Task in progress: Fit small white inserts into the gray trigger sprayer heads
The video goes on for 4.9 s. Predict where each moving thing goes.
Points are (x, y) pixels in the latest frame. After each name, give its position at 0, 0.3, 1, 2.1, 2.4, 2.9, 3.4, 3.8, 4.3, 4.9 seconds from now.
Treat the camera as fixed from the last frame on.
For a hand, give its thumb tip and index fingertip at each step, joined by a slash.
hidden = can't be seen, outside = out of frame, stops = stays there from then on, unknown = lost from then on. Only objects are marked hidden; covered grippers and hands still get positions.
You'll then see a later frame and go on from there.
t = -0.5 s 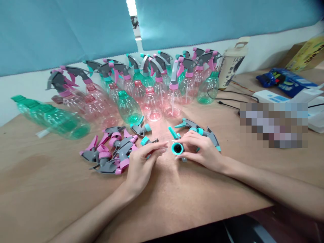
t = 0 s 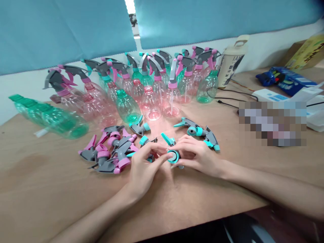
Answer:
gray and teal trigger sprayer head: (174, 153) (174, 153) (175, 152) (176, 155) (176, 155) (178, 151) (177, 155) (176, 157) (177, 155) (128, 141)
small white ring insert: (172, 156) (173, 156) (175, 155) (175, 158) (176, 158) (176, 158) (177, 159) (176, 160) (176, 158) (119, 145)
left hand: (170, 155)/(166, 153) (167, 153)/(168, 154) (168, 156)/(173, 155) (174, 163)/(173, 163) (178, 170)/(178, 163) (188, 180)/(181, 162) (173, 167)/(174, 158) (169, 162)/(176, 161) (169, 159)/(173, 160) (126, 212)/(136, 206)
right hand: (175, 165)/(168, 152) (176, 164)/(169, 151) (177, 164)/(170, 151) (177, 166)/(172, 153) (178, 165)/(172, 152) (179, 163)/(173, 151) (179, 164)/(174, 151) (178, 168)/(173, 157) (178, 164)/(172, 153) (118, 156)/(118, 143)

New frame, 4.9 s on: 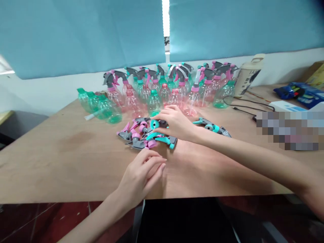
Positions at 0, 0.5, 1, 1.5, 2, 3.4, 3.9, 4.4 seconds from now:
gray and teal trigger sprayer head: (158, 124) (142, 136) (145, 128) stops
gray and teal trigger sprayer head: (204, 122) (204, 122) (204, 122) (204, 122) (203, 132) (187, 143) stops
gray and teal trigger sprayer head: (223, 132) (223, 132) (223, 132) (223, 132) (234, 130) (232, 127) stops
small white ring insert: hidden hidden hidden hidden (208, 134) (189, 136) stops
left hand: (160, 166)/(167, 164) (147, 164)/(152, 160) (153, 138)/(152, 138) (188, 137)/(190, 139) (205, 135)/(208, 130) (195, 142)/(193, 130) (195, 140)/(191, 130) (193, 139)/(191, 127)
right hand: (153, 131)/(153, 123) (139, 138)/(140, 128) (205, 137)/(200, 130) (211, 133)/(208, 125) (222, 130)/(217, 124) (199, 128)/(198, 125) (198, 134)/(195, 134) (195, 132)/(196, 134)

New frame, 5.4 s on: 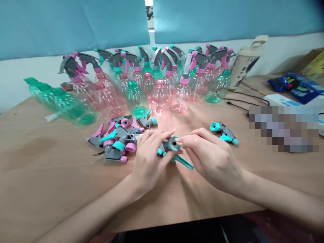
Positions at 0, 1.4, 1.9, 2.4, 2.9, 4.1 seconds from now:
left hand: (177, 147)/(174, 133) (177, 148)/(176, 135) (178, 148)/(174, 138) (177, 150)/(174, 140) (176, 148)/(173, 137) (180, 154)/(181, 141)
right hand: (185, 147)/(181, 149) (192, 143)/(189, 153) (190, 144)/(196, 145) (186, 140)/(194, 141) (184, 136)/(196, 140) (183, 147)/(192, 141)

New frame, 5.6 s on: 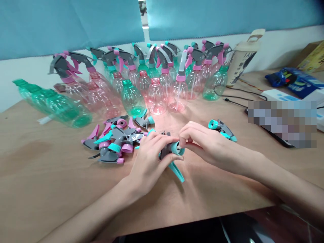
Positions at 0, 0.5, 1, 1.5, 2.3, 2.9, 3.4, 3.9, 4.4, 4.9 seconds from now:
small white ring insert: (179, 148) (177, 148) (177, 149) (180, 149) (180, 136) (181, 150) (178, 149) stops
right hand: (186, 147)/(185, 152) (182, 146)/(182, 148) (181, 146)/(179, 152) (182, 147)/(181, 153) (183, 135)/(182, 135) (180, 146)/(179, 146) (181, 144)/(182, 140) (186, 149)/(180, 141) (185, 154)/(182, 145) (186, 149)/(188, 145)

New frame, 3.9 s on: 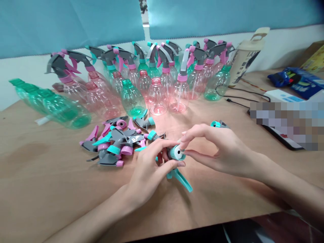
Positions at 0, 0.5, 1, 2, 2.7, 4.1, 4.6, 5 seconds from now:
gray and teal trigger sprayer head: (174, 159) (173, 159) (174, 159) (175, 161) (175, 158) hidden (141, 129) (141, 129)
gray and teal trigger sprayer head: (223, 126) (223, 126) (223, 126) (223, 126) (223, 126) (223, 126) (218, 132) (207, 136)
left hand: (183, 162)/(180, 148) (182, 162)/(180, 150) (181, 162)/(182, 147) (181, 163)/(184, 150) (182, 160)/(181, 150) (160, 145)/(159, 138) (198, 147)/(199, 140) (191, 145)/(187, 141)
right hand: (188, 153)/(183, 145) (187, 158)/(184, 149) (189, 152)/(190, 149) (183, 155)/(185, 157) (182, 154)/(183, 157) (244, 149)/(239, 128) (200, 134)/(200, 126) (198, 126)/(188, 131)

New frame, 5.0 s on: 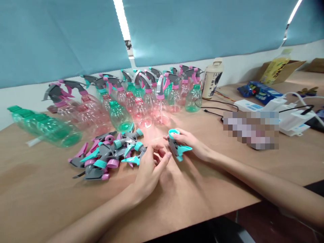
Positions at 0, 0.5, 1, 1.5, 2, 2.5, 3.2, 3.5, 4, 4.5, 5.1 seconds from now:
gray and teal trigger sprayer head: (175, 145) (169, 157) (165, 151) (165, 152) (166, 149) (165, 149) (167, 152) (168, 154) (166, 145) stops
left hand: (168, 154)/(165, 151) (165, 156)/(167, 145) (163, 153)/(161, 148) (165, 151)/(164, 146) (164, 149)/(164, 144) (166, 150)/(164, 143) (166, 151)/(168, 146) (166, 152)/(170, 149) (166, 148)/(167, 144) (167, 147)/(165, 147) (166, 147)/(164, 146)
right hand: (172, 137)/(167, 141) (169, 162)/(164, 148) (174, 170)/(173, 152) (175, 163)/(174, 148) (172, 161)/(172, 145) (172, 158)/(175, 151) (171, 162)/(171, 159) (168, 164)/(172, 163) (169, 160)/(175, 162) (166, 153)/(176, 147) (168, 152)/(174, 147)

